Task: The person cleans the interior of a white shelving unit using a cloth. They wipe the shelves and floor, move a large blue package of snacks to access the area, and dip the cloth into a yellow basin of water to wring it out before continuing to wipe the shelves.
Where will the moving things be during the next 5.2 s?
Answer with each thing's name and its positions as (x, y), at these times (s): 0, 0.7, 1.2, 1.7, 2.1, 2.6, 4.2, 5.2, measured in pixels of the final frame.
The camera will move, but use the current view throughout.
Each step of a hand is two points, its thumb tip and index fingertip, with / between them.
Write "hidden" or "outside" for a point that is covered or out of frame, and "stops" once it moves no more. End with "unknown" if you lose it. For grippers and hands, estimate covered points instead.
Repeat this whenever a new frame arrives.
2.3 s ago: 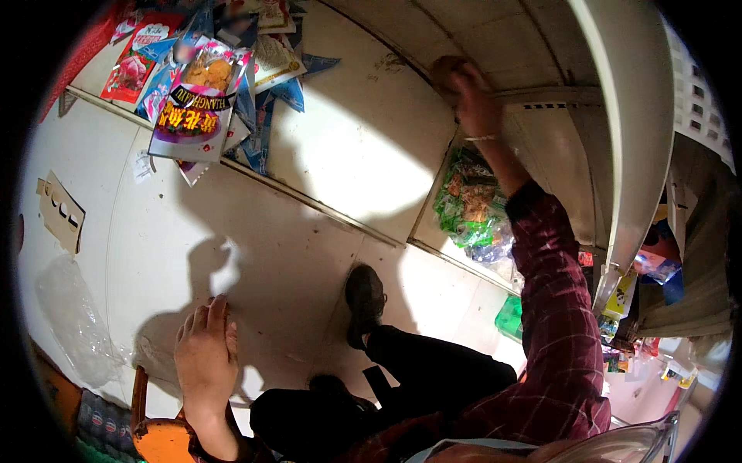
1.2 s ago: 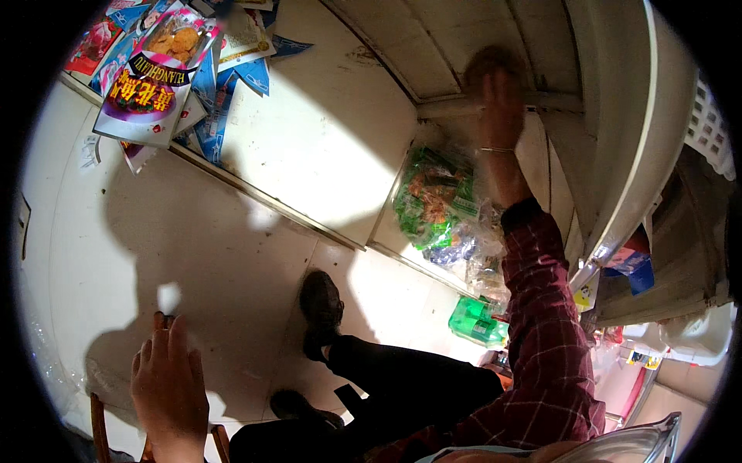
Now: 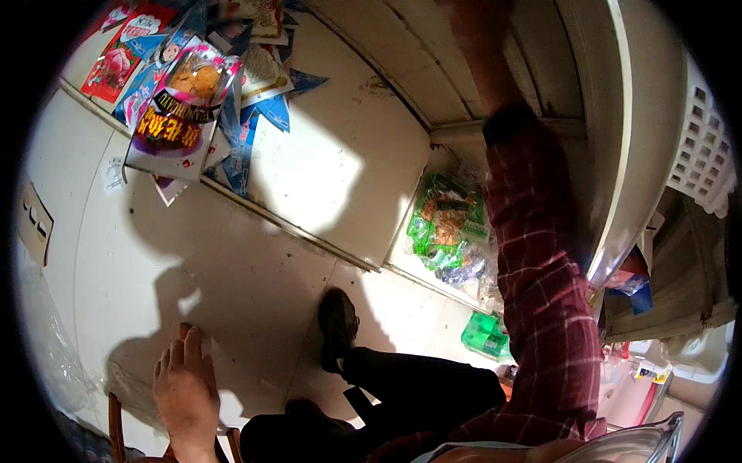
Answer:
gray-brown cleaning cloth: hidden (373, 6) (429, 62) (412, 72) (399, 81) (322, 56) (342, 218) (368, 95)
left hand: (203, 361)/(193, 332) (199, 362)/(186, 332) (195, 363)/(183, 332) (184, 359)/(174, 331) (191, 361)/(180, 333) (194, 355)/(185, 328) (201, 358)/(195, 343) (204, 365)/(195, 336)
right hand: (468, 1)/outside (383, 22)/(366, 3) (431, 80)/(430, 58) outside (407, 99)/(408, 79) (323, 86)/(327, 62) (359, 232)/(334, 203) (376, 112)/(368, 88)

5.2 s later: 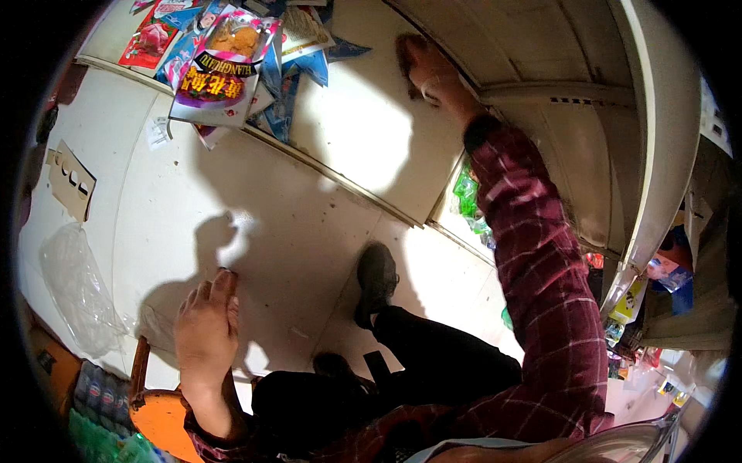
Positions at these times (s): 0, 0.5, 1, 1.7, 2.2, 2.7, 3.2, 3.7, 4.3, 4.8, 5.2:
gray-brown cleaning cloth: (410, 56) (418, 61) (418, 52) (439, 58) (371, 4) (395, 164) (378, 176) (272, 107) (360, 152) stops
left hand: (231, 303)/(226, 274) (236, 306)/(231, 278) (234, 301)/(229, 273) (223, 301)/(220, 273) (216, 292)/(210, 267) (228, 294)/(222, 270) (234, 294)/(227, 278) (229, 286)/(224, 269) (240, 276)/(233, 262) (243, 274)/(233, 261) (233, 271)/(224, 254)
right hand: (419, 72)/(410, 49) (420, 76)/(410, 56) (422, 68)/(411, 47) (447, 63)/(436, 40) (383, 16)/outside (400, 185)/(376, 175) (401, 192)/(366, 188) (301, 123)/(264, 124) (379, 170)/(351, 159) (375, 169)/(350, 155) (372, 170)/(349, 154)

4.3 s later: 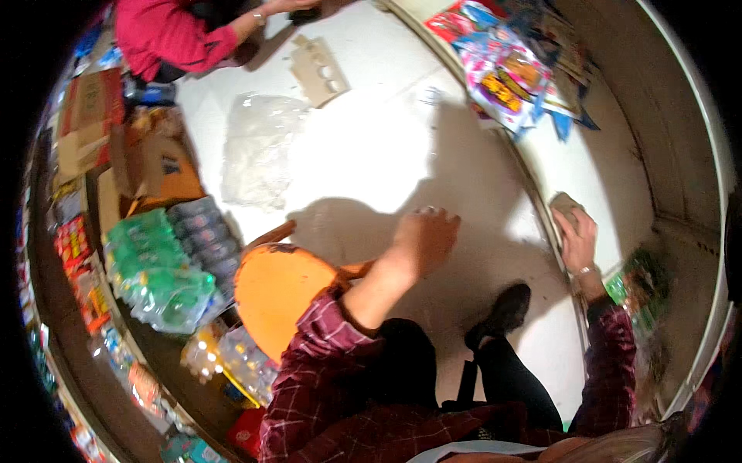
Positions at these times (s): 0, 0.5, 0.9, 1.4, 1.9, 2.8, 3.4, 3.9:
gray-brown cleaning cloth: (565, 211) (565, 205) (565, 209) (566, 226) (562, 204) (572, 229) (557, 188) (544, 165)
left hand: (446, 236)/(445, 224) (451, 236)/(448, 222) (445, 228)/(442, 214) (443, 229)/(443, 212) (438, 232)/(435, 220) (444, 243)/(447, 226) (462, 242)/(465, 226) (460, 243)/(465, 227)
right hand: (570, 232)/(558, 212) (567, 230)/(558, 208) (565, 230)/(559, 207) (575, 241)/(552, 222) (562, 216)/(542, 198) (576, 242)/(555, 225) (566, 203)/(542, 188) (554, 182)/(529, 166)

